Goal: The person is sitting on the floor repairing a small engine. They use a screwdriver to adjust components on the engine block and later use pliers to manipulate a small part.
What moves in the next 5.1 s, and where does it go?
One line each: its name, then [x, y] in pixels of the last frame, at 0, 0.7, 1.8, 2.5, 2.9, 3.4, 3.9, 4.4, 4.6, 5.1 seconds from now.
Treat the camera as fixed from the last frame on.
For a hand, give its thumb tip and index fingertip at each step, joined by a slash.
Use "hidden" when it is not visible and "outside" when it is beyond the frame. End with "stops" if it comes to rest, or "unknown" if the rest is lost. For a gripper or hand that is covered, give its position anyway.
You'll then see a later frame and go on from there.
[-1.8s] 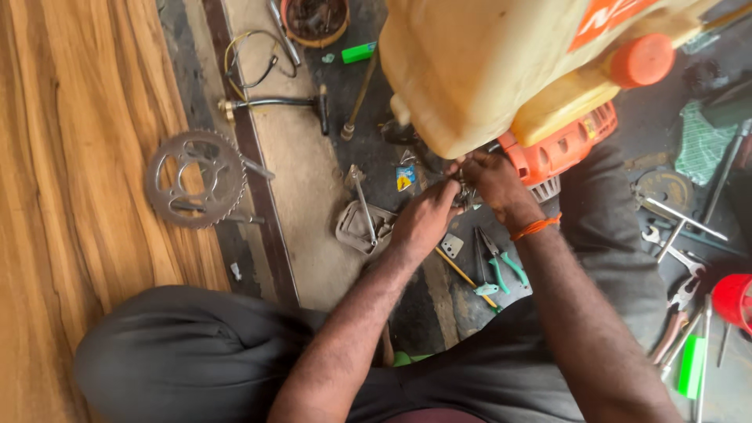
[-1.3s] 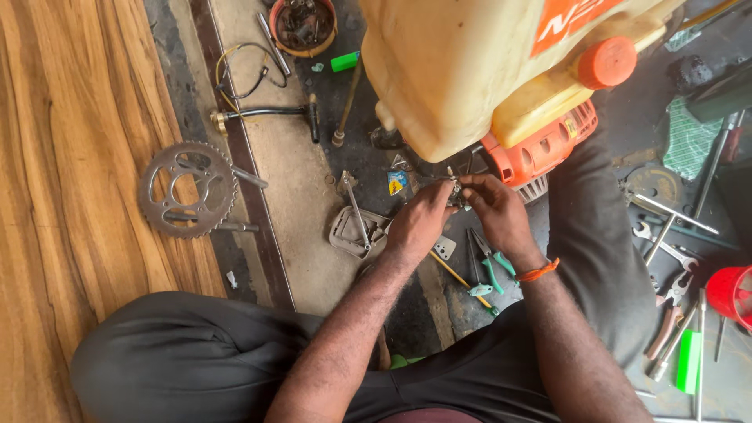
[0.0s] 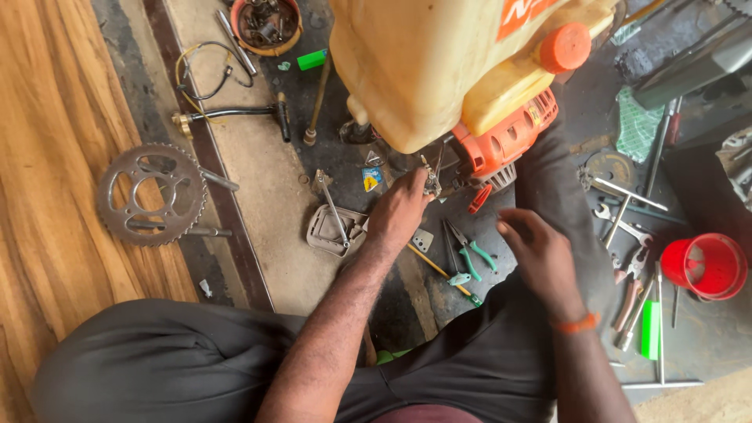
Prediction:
small green-handled screwdriver: hidden [575, 311] [574, 340] [530, 285] hidden hidden hidden hidden hidden [436, 183]
left hand: [432, 196]/[422, 176] [436, 204]/[429, 179] [441, 200]/[431, 174] [437, 190]/[431, 165] [431, 190]/[423, 166] [437, 187]/[428, 166] [437, 187]/[428, 168] [428, 182]/[425, 169] [420, 185]/[421, 176] [428, 185]/[426, 171]
right hand: [501, 228]/[507, 216] [597, 332]/[600, 330] [568, 325]/[565, 320] [729, 308]/[725, 307] [500, 286]/[504, 284] [482, 243]/[476, 234] [444, 181]/[442, 171] [462, 218]/[461, 215] [472, 215]/[469, 210] [448, 187]/[447, 176]

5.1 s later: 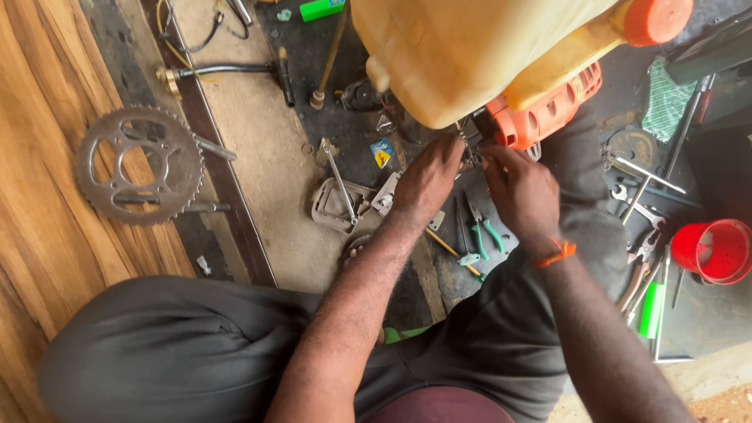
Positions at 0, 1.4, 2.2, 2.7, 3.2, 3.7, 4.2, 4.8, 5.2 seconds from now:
left hand: [454, 159]/[455, 143] [451, 164]/[453, 147] [450, 166]/[448, 146] [461, 173]/[453, 151] [458, 167]/[454, 148] [459, 173]/[450, 146] [453, 128]/[449, 131] [451, 130]/[452, 132] [445, 132]/[446, 131]
right hand: [485, 165]/[484, 152] [489, 148]/[480, 144] [486, 173]/[487, 161] [475, 147]/[460, 154] [453, 164]/[453, 144] [461, 156]/[452, 153] [456, 157]/[451, 157] stops

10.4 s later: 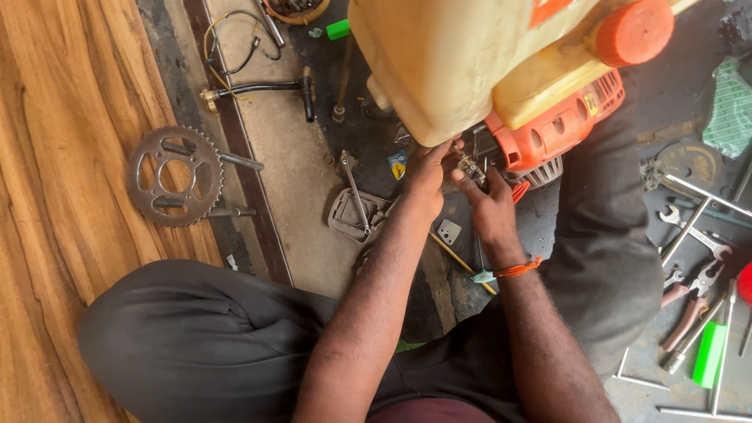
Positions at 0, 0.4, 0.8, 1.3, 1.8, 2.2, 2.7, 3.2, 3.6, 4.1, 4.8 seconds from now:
left hand: [449, 133]/[456, 132] [453, 134]/[461, 130] [450, 137]/[457, 133] [460, 192]/[464, 153] [462, 194]/[461, 151] [464, 193]/[462, 156] [468, 183]/[462, 157] [473, 182]/[463, 155] [475, 183]/[466, 158] [476, 181]/[465, 160] [478, 172]/[459, 148]
right hand: [456, 173]/[465, 173] [458, 172]/[460, 168] [456, 170]/[460, 166] [463, 176]/[466, 165] [462, 180]/[463, 165] [461, 180]/[459, 169] [471, 186]/[484, 162] [496, 188]/[494, 169] [486, 179]/[483, 163] [483, 175]/[475, 161] [525, 217]/[527, 218]

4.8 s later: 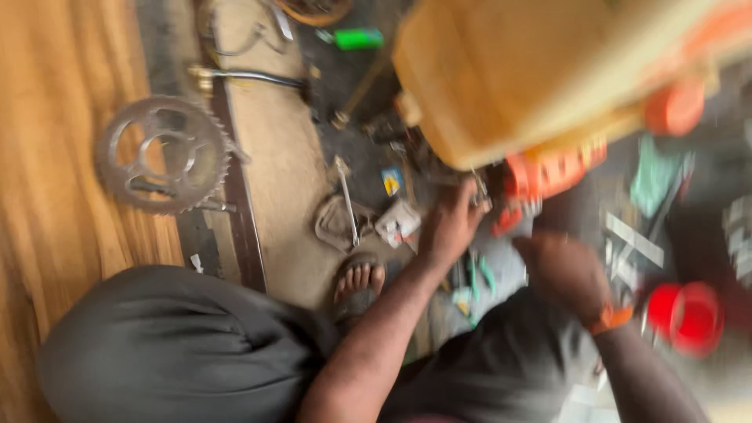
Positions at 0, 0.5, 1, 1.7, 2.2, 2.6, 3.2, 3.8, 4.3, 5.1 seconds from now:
small metal carburetor: [479, 192] [477, 197] [473, 197] [466, 194] stops
small green-handled screwdriver: hidden [500, 201] [487, 175] [484, 167] [487, 164] [489, 163] [495, 167] [486, 193] stops
left hand: [485, 201]/[470, 176] [478, 206]/[468, 183] [473, 207]/[461, 184] [466, 209]/[459, 180] [461, 202]/[458, 176] [464, 205]/[458, 182] [463, 206]/[459, 176] [464, 203]/[458, 181] [466, 203]/[461, 178] [471, 201]/[462, 181]
right hand: [521, 249]/[520, 250] [503, 210]/[502, 197] [490, 185]/[494, 175] [464, 166]/[458, 171] [465, 161]/[460, 168] [468, 167]/[468, 170] [471, 164]/[466, 178] [487, 199]/[485, 186] stops

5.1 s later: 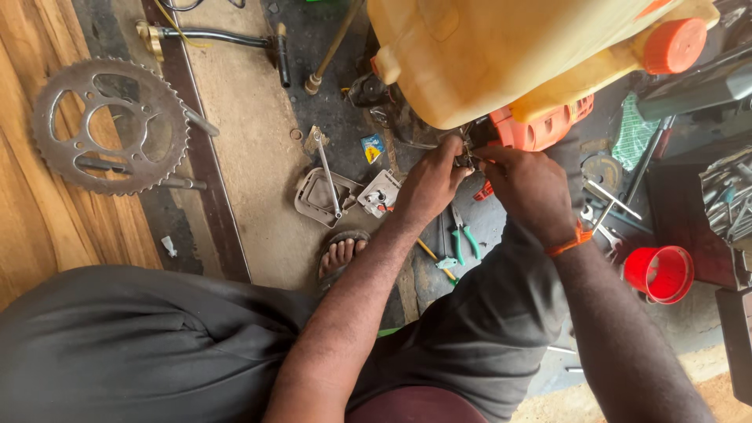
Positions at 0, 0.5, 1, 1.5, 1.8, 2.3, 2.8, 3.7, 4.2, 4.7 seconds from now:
small metal carburetor: [465, 160] [467, 159] [472, 163] [474, 160] [466, 176] [466, 152] [459, 171] [464, 167] [463, 160] [466, 176]
small green-handled screwdriver: [479, 161] hidden hidden hidden hidden [493, 180] [479, 176] [484, 179] hidden hidden
left hand: [467, 171]/[458, 149] [469, 172]/[460, 151] [469, 179]/[466, 149] [470, 175]/[467, 146] [457, 181]/[459, 143] [472, 167]/[462, 142] [445, 134]/[464, 144] [457, 139]/[453, 131] [455, 133]/[454, 153] [457, 150]/[463, 169]
right hand: [484, 164]/[482, 154] [481, 159]/[479, 154] [491, 152]/[474, 133] [503, 162]/[496, 159] [478, 238]/[468, 236] [496, 192]/[494, 178] [476, 181]/[472, 177] [487, 184]/[482, 170] [480, 175]/[473, 169] [453, 249]/[462, 246]

